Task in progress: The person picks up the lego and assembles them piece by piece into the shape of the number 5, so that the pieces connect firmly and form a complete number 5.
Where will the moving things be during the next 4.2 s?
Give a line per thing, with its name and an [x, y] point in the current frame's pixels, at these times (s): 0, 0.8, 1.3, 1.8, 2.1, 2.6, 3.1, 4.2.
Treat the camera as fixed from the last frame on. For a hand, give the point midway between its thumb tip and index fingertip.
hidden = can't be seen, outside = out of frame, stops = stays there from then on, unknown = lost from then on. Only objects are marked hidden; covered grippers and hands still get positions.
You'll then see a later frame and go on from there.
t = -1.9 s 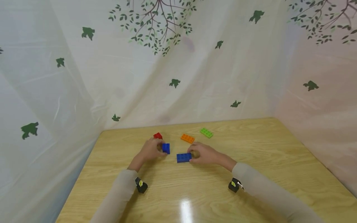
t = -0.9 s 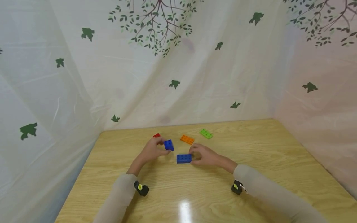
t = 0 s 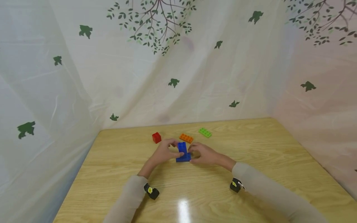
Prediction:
small blue square brick: [182, 147] [186, 150] [187, 151] stops

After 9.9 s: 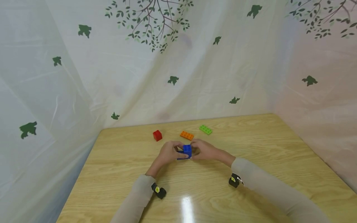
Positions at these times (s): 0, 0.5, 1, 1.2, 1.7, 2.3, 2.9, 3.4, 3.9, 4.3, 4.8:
right hand: [190, 155] [190, 155] [190, 155] [190, 155] [190, 155] [190, 155] [190, 155] [190, 154] [195, 137] [202, 128] [207, 130]

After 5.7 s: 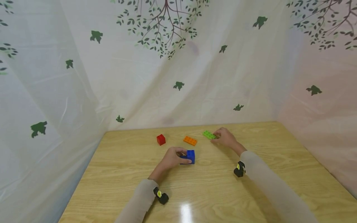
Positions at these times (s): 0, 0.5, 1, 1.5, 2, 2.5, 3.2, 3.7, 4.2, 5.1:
lime green lego plate: [209, 135] [209, 135] [207, 134] [205, 132] [202, 130] [199, 129] [194, 130] [193, 132] [190, 137] [186, 144]
right hand: [212, 137] [213, 138] [212, 137] [210, 134] [207, 133] [203, 132] [198, 133] [197, 136] [194, 140] [191, 145]

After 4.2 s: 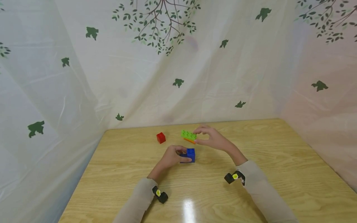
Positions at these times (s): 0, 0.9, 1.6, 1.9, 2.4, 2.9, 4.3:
lime green lego plate: [189, 136] [186, 142] [187, 144] [186, 145] [186, 146] [186, 148] [186, 149]
right hand: [194, 138] [191, 144] [191, 146] [191, 147] [192, 147] [191, 149] [191, 150]

